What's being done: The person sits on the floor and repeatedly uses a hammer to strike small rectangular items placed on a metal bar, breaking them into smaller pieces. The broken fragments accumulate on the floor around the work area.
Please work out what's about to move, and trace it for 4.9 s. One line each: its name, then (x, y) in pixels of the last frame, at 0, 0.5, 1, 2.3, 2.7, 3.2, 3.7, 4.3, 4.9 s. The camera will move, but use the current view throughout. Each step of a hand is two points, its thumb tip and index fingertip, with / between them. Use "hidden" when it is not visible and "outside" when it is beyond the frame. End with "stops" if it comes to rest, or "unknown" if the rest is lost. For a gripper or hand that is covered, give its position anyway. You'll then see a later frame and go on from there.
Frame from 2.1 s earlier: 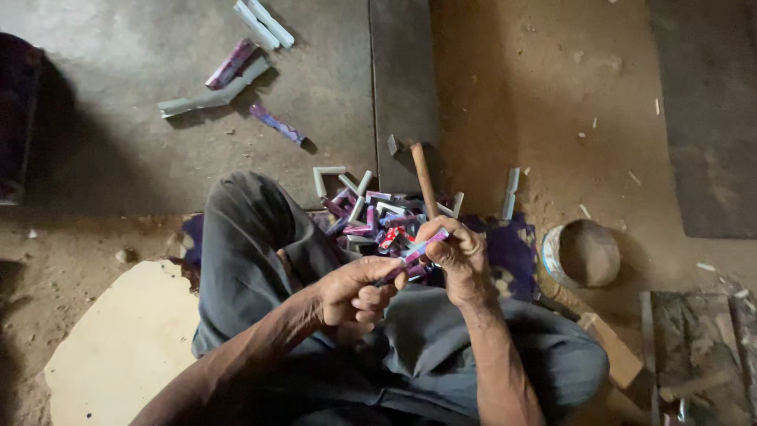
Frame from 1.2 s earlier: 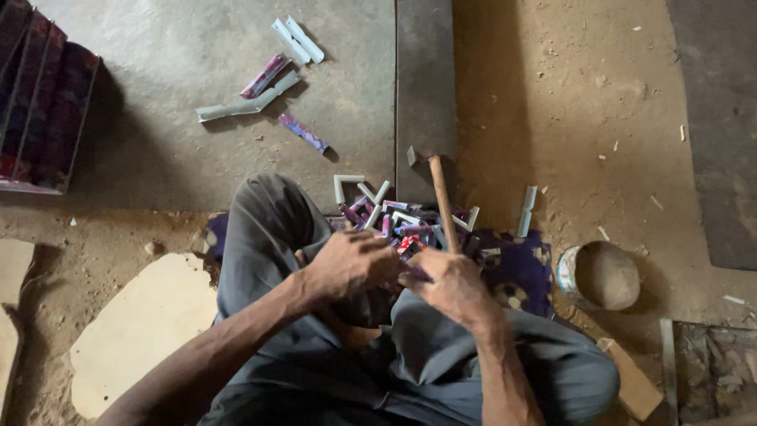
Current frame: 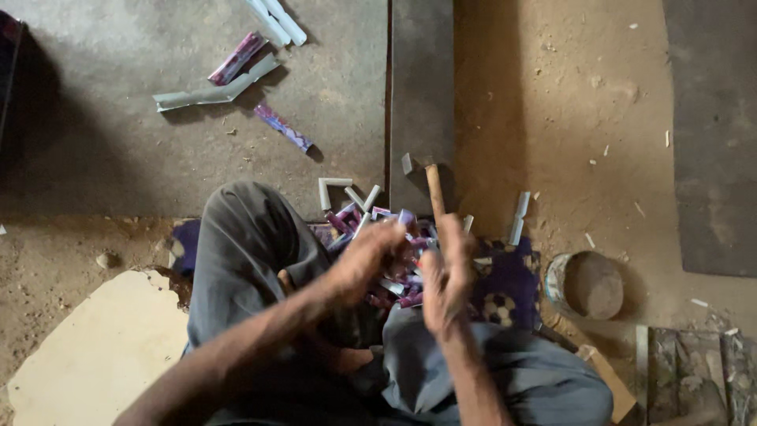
wooden-handled hammer: (440, 211) (462, 211) (474, 218) (446, 242) (429, 230) (429, 230) (449, 233) (456, 185) (444, 195)
purple printed metal strip: (406, 222) (403, 177) (414, 182) (414, 190) (418, 287) (424, 261) (408, 179) stops
left hand: (400, 225)/(413, 235) (394, 181)/(396, 197) (398, 184)/(398, 198) (383, 188)/(399, 197) (391, 276)/(406, 284) (393, 284)/(412, 260) (396, 194)/(395, 192) (409, 194)/(398, 194) (405, 193)/(399, 194)
right hand: (428, 253)/(446, 220) (466, 248)/(482, 223) (480, 266)/(496, 238) (452, 251)/(451, 230) (435, 271)/(424, 261) (434, 253)/(428, 236) (443, 258)/(452, 239) (465, 244)/(479, 206) (457, 240)/(462, 207)

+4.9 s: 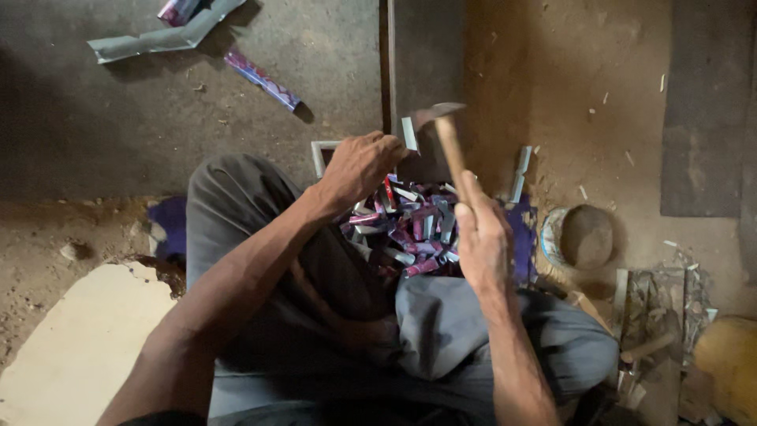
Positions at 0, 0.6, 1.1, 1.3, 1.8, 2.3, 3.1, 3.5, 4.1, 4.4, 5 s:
wooden-handled hammer: (457, 166) (465, 190) (661, 295) (524, 197) (456, 166) (474, 184) (459, 193) (467, 186) (458, 157) (448, 145) (458, 166)
purple printed metal strip: (409, 141) (407, 137) (408, 138) (398, 136) (409, 139) (409, 138) (407, 110) (411, 114) (413, 120) (410, 119) hidden
purple and silver metal strip: (137, 45) (137, 45) (137, 45) (137, 45) (137, 45) (137, 45) (137, 45) (137, 45) (137, 45) (137, 45) (114, 39)
left hand: (403, 157)/(395, 156) (398, 155)/(391, 153) (391, 137)/(388, 144) (377, 131)/(384, 142) (394, 135)/(387, 140) (396, 137)/(384, 147) (392, 122)/(387, 134) (402, 102)/(378, 122) (397, 114)/(374, 137) (396, 110)/(374, 133) (185, 43)/(163, 28)
right hand: (462, 208)/(469, 174) (469, 233)/(479, 205) (646, 302)/(643, 279) (510, 236)/(535, 207) (456, 218)/(470, 183) (463, 237)/(477, 204) (458, 235)/(470, 207) (461, 231)/(474, 203) (457, 201)/(471, 169) (457, 188)/(467, 157) (460, 208)/(470, 178)

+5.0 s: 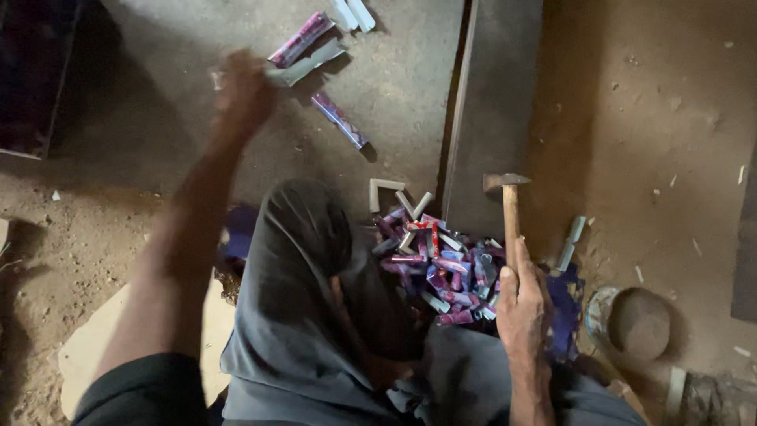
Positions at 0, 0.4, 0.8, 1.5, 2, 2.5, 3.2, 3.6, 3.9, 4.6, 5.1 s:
wooden-handled hammer: (511, 227) (510, 228) (537, 235) (511, 238) (518, 234) (521, 233) (500, 238) (508, 250) (496, 255) stops
purple and silver metal strip: (237, 78) (269, 120) (463, 186) (470, 192) (468, 191) (469, 189) (460, 187) (467, 171) (483, 246) (478, 314) (473, 331)
left hand: (286, 85)/(271, 71) (267, 125)/(265, 114) (446, 186)/(442, 180) (452, 198)/(443, 196) (449, 202)/(442, 196) (451, 191)/(440, 199) (451, 193)/(443, 213) (444, 188)/(437, 199) (441, 240)/(426, 230) (437, 303)/(449, 287) (411, 334)/(437, 298)
right hand: (508, 269)/(522, 240) (503, 266)/(520, 236) (519, 274)/(538, 248) (504, 283)/(519, 257) (509, 274)/(523, 248) (513, 278)/(530, 252) (498, 281)/(514, 255) (502, 276)/(513, 250) (496, 270)/(520, 244) (441, 306)/(451, 285) (450, 334)/(445, 299)

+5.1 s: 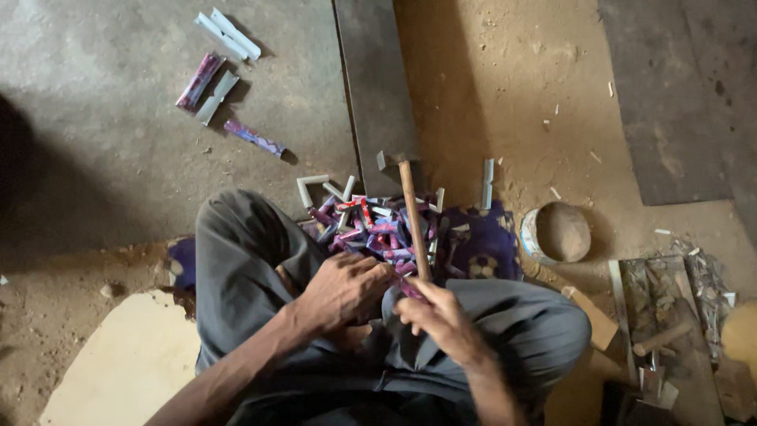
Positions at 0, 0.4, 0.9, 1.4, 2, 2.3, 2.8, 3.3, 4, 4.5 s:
wooden-handled hammer: (414, 219) (414, 219) (410, 218) (416, 224) (439, 209) (429, 218) (434, 211) (437, 210) (422, 228) (412, 219)
purple and silver metal strip: (405, 285) (400, 284) (396, 244) (377, 185) (382, 189) (384, 189) (384, 189) (381, 172) (397, 198) (418, 275)
left hand: (372, 316)/(384, 276) (398, 307)/(387, 250) (385, 254)/(392, 268) (362, 186)/(364, 206) (374, 194)/(376, 203) (373, 193)/(376, 203) (373, 194)/(383, 202) (377, 187)/(379, 184) (370, 206)/(384, 211) (395, 295)/(407, 278)
right hand: (405, 303)/(395, 276) (411, 293)/(419, 259) (405, 274)/(432, 231) (418, 254)/(426, 236) (448, 265)/(460, 230) (441, 272)/(448, 240) (447, 271)/(453, 239) (447, 268)/(456, 236) (433, 245)/(431, 229) (423, 265)/(409, 251)

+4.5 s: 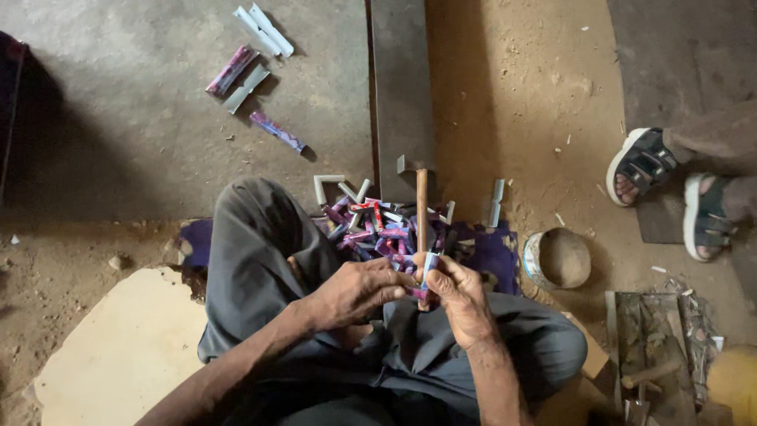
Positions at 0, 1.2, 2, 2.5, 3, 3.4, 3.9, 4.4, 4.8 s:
wooden-handled hammer: (422, 225) (422, 225) (446, 205) (443, 198) (433, 200) (451, 210) (436, 225) (450, 215) (436, 211)
purple and silver metal strip: (423, 282) (398, 214) (401, 176) (399, 176) (399, 173) (398, 173) (397, 171) (395, 163) (397, 162)
left hand: (399, 299)/(412, 283) (387, 233)/(389, 224) (396, 189)/(393, 187) (392, 189)/(389, 188) (399, 183)/(385, 185) (391, 180)/(387, 184) (389, 186)/(391, 181) (392, 147)/(370, 163) (396, 151)/(371, 166)
right hand: (429, 272)/(416, 258) (433, 243)/(448, 222) (456, 257)/(467, 227) (451, 254)/(461, 224) (447, 251)/(454, 222) (456, 275)/(465, 247) (444, 275)/(451, 249) (453, 272)/(463, 245) (442, 268)/(452, 241)

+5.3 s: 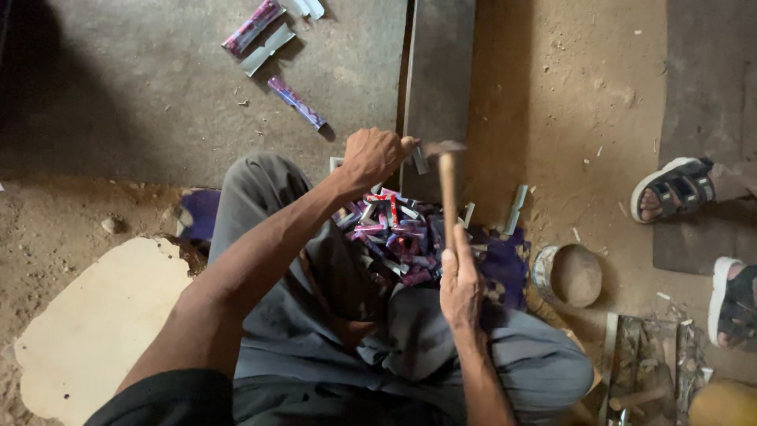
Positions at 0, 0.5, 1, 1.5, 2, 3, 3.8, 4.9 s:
wooden-handled hammer: (450, 204) (449, 184) (438, 209) (438, 209) (438, 209) (444, 215) (476, 219) (472, 214)
purple and silver metal strip: (416, 153) (416, 148) (435, 197) (422, 248) (404, 286) hidden hidden hidden
magenta printed metal strip: (253, 26) (253, 26) (253, 26) (253, 26) (253, 26) (188, 93) (430, 163) (429, 168)
left hand: (417, 143)/(386, 159) (412, 142)/(386, 157) (425, 207)/(408, 196) (411, 247)/(405, 254) (314, 110)/(311, 107) (194, 121)/(204, 117) (412, 173)/(401, 173) (417, 184)/(410, 185)
right hand: (450, 256)/(463, 231) (463, 222)/(474, 198) (468, 231)/(473, 207) (436, 245)/(432, 238) (418, 276)/(420, 263) (436, 241)/(446, 226) (459, 278)/(479, 251) (460, 273)/(478, 246)

